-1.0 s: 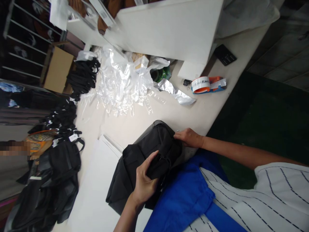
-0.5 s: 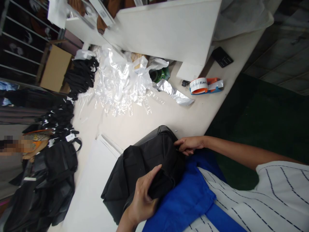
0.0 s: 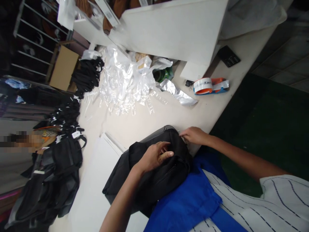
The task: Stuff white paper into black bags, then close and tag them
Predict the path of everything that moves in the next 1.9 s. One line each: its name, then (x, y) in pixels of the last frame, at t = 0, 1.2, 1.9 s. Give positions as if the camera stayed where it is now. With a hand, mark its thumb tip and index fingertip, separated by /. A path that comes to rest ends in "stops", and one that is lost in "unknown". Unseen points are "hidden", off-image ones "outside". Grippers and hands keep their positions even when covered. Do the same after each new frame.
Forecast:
black bag with grey base: (149, 171) (140, 171) (142, 173)
left hand: (173, 153)/(172, 145) (155, 171)/(154, 167) (135, 167)/(137, 167)
right hand: (184, 136)/(181, 137) (182, 133)/(181, 137) (173, 140)/(174, 142)

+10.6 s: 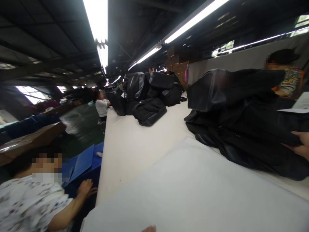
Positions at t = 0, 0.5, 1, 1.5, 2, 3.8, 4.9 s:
left hand: (142, 220)/(140, 208) outside unknown

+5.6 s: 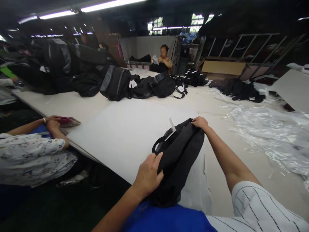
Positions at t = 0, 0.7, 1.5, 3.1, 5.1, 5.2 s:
black bag with grey base and tag: (176, 160) (176, 160) (190, 175) (178, 178) (200, 162) (189, 158)
left hand: (158, 168)/(162, 152) (148, 150)/(153, 146) (163, 159)/(172, 158) (153, 166)/(158, 163) (185, 152)/(180, 148) (179, 147)/(176, 144)
right hand: (192, 123)/(192, 122) (210, 140)/(209, 142) (251, 168)/(247, 170) unknown

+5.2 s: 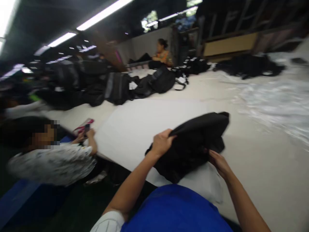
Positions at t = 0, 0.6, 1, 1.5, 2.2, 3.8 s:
black bag with grey base and tag: (189, 147) (185, 141) (187, 142) (182, 133) (163, 135) (160, 136)
left hand: (176, 137)/(174, 134) (171, 126)/(169, 126) (171, 128)/(169, 129) (168, 120)/(165, 123) (153, 120)/(151, 122) (142, 120)/(147, 125)
right hand: (208, 152)/(205, 152) (204, 150)/(203, 148) (195, 145)/(198, 142) (190, 165)/(188, 163) (177, 169)/(173, 165) (191, 157)/(185, 158)

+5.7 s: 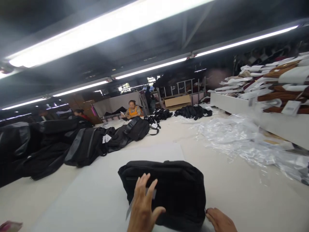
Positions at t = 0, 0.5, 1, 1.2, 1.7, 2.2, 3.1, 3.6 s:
black bag with grey base and tag: (167, 193) (164, 186) (167, 200) (168, 201) (176, 195) (177, 192) (168, 181) (172, 185)
left hand: (160, 200)/(158, 184) (154, 170)/(154, 168) (155, 172)/(152, 172) (158, 179)/(156, 178) (163, 176)/(160, 182) (168, 168)/(165, 171) (151, 162)/(149, 163) unknown
right hand: (207, 212)/(206, 216) (211, 216)/(210, 222) outside outside (200, 213)/(197, 216) outside (207, 230)/outside outside

